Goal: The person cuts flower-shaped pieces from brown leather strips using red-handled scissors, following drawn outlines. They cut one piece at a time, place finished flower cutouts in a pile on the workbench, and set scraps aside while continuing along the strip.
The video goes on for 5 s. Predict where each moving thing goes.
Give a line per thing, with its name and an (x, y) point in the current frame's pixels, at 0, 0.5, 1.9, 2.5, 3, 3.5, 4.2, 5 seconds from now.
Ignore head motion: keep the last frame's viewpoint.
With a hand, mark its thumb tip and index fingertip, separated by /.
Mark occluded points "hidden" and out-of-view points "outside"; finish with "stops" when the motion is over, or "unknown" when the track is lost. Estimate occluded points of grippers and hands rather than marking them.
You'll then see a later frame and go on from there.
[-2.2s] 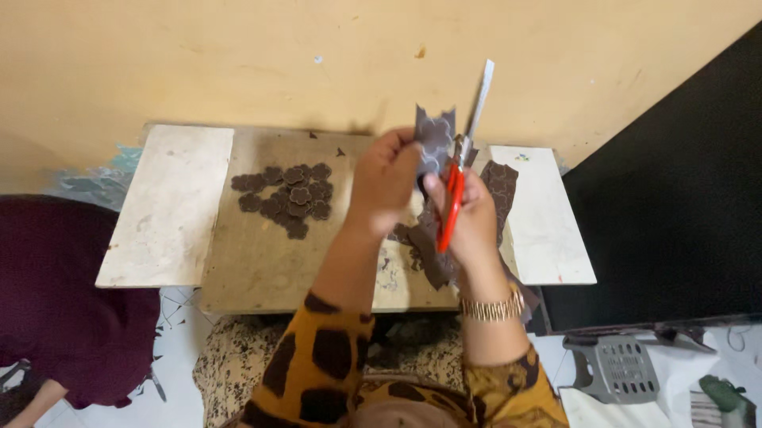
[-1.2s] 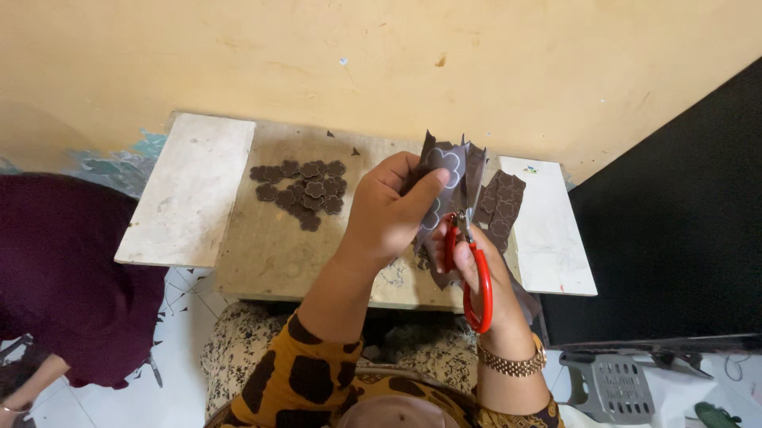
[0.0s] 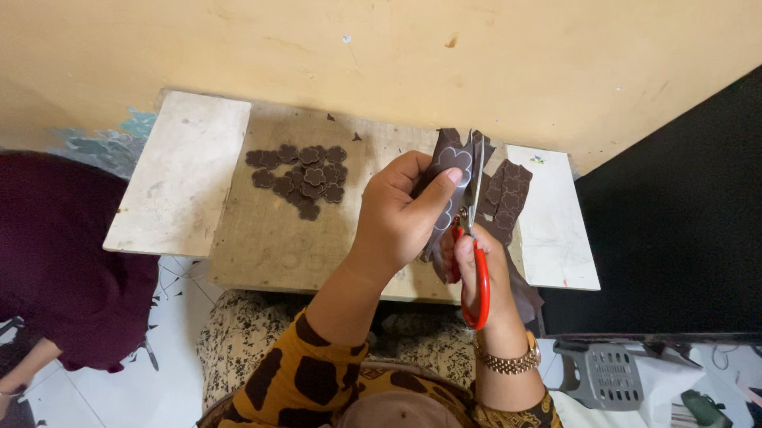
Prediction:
red-handled scissors: (469, 229) (469, 232) (463, 240) (464, 238) (470, 236) (474, 239) (466, 237) (484, 231)
brown leather strip with two flower outlines: (448, 188) (441, 193) (430, 202) (433, 206) (443, 211) (451, 215) (434, 212) (452, 186)
left hand: (453, 177)/(448, 186) (447, 179)/(444, 187) (440, 193)/(434, 201) (444, 185)/(445, 187) (454, 191)/(453, 195) (457, 192)/(456, 196) (444, 191)/(441, 192) (465, 223)/(476, 203)
right hand: (467, 238)/(448, 255) (464, 248)/(453, 263) (457, 254)/(452, 267) (466, 252)/(441, 266) (470, 249)/(447, 262) (467, 246)/(441, 255) (460, 249)/(454, 268) (474, 235)/(457, 251)

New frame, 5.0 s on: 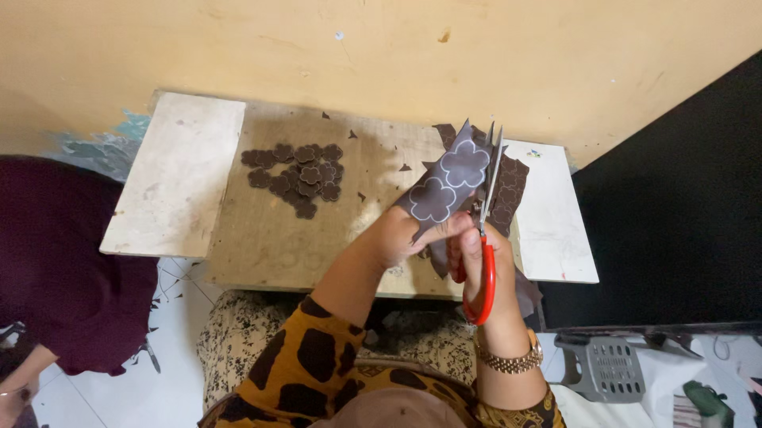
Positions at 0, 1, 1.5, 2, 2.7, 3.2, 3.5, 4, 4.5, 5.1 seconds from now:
red-handled scissors: (481, 226) (463, 228) (461, 228) (451, 231) (455, 228) (452, 232) (450, 234) (445, 234) (457, 232) (464, 231)
brown leather strip with two flower outlines: (448, 182) (425, 176) (417, 170) (406, 155) (417, 149) (414, 150) (411, 147) (412, 142) (417, 163) (426, 174)
left hand: (462, 218)/(472, 198) (450, 180)/(456, 179) (440, 179)/(445, 175) (425, 171)/(430, 163) (437, 170)/(442, 172) (432, 173)/(434, 175) (428, 171)/(433, 168) (425, 166)/(426, 163) (444, 184)/(445, 176) (451, 184)/(454, 180)
right hand: (471, 230)/(454, 247) (460, 232)/(442, 253) (454, 233)/(440, 254) (442, 237)/(433, 259) (454, 234)/(430, 251) (447, 240)/(438, 259) (441, 242)/(436, 262) (437, 243)/(431, 262) (459, 244)/(433, 261) (464, 239)/(441, 258)

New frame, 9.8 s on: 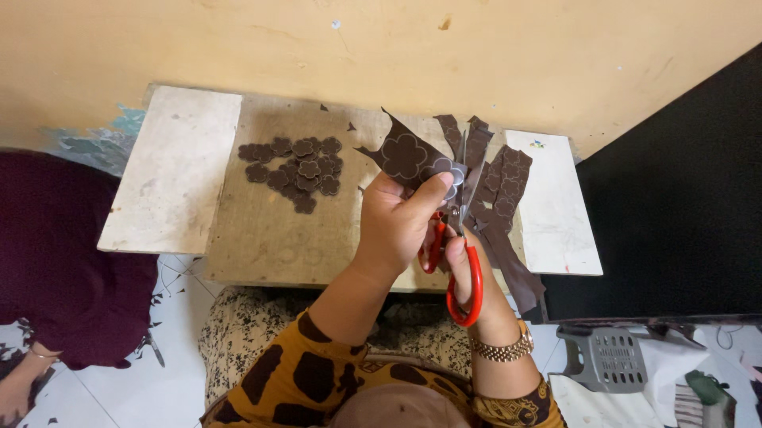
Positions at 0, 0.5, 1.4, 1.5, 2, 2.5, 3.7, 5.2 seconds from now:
brown leather strip with two flower outlines: (418, 160) (411, 158) (408, 154) (407, 150) (416, 141) (422, 136) (442, 136) (444, 143)
left hand: (445, 178)/(443, 174) (439, 176)/(438, 170) (433, 177)/(432, 172) (432, 177)/(430, 173) (435, 172)/(435, 162) (434, 166)/(433, 167) (430, 165)/(437, 157) (429, 170)/(429, 138)
right hand: (461, 238)/(424, 250) (454, 239)/(440, 257) (449, 241)/(438, 258) (448, 242)/(438, 258) (447, 244)/(434, 254) (445, 238)/(436, 256) (449, 235)/(434, 250) (441, 244)/(429, 254)

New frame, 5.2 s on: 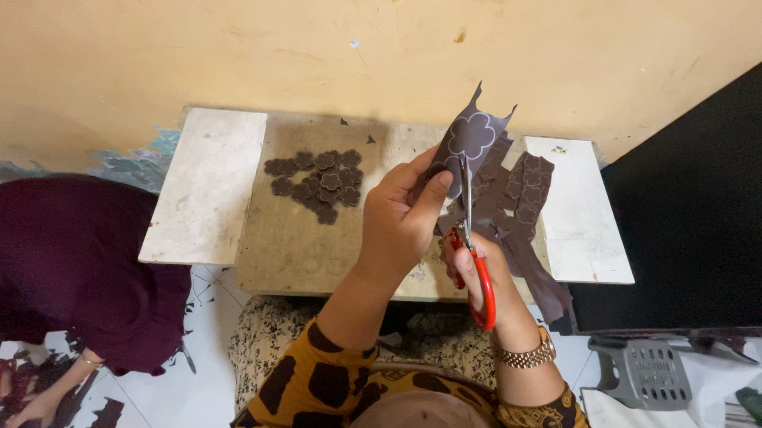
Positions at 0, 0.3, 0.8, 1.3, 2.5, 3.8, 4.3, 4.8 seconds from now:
red-handled scissors: (467, 235) (472, 237) (478, 237) stops
brown leather strip with two flower outlines: (462, 152) (468, 151) (461, 164) (457, 166) (465, 162) (483, 154) (483, 162) (481, 165)
left hand: (448, 179)/(447, 148) (455, 183)/(453, 157) (460, 194)/(461, 194) (461, 193)/(462, 193) (451, 177)/(453, 186) (461, 185)/(462, 193) (456, 188)/(456, 192) (455, 189)/(453, 195)
right hand: (462, 252)/(450, 262) (470, 257)/(446, 261) (479, 255)/(448, 261) (476, 247)/(451, 260) (470, 251)/(449, 260) (478, 244)/(459, 260) (479, 250)/(458, 260) (473, 250)/(460, 264)

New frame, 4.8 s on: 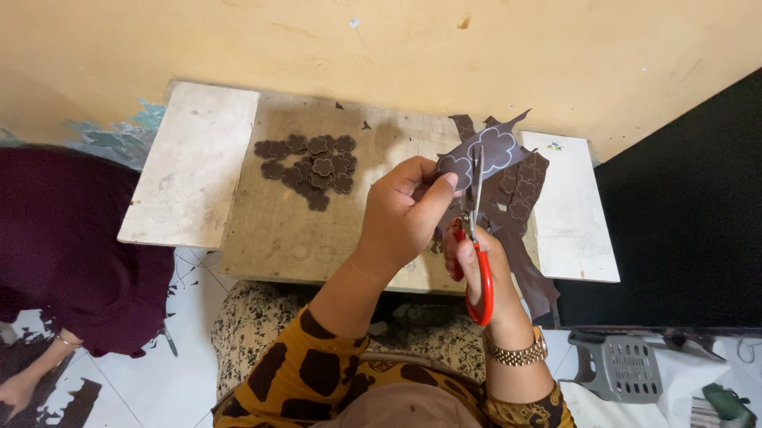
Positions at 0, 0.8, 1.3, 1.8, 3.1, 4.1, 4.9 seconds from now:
brown leather strip with two flower outlines: (479, 158) (476, 165) (477, 176) (476, 180) (483, 178) (482, 176) (474, 181)
left hand: (451, 181)/(449, 187) (445, 176)/(443, 182) (452, 183)/(448, 191) (450, 183)/(445, 190) (465, 194)/(459, 200) (464, 192)/(457, 199) (454, 191)/(452, 191)

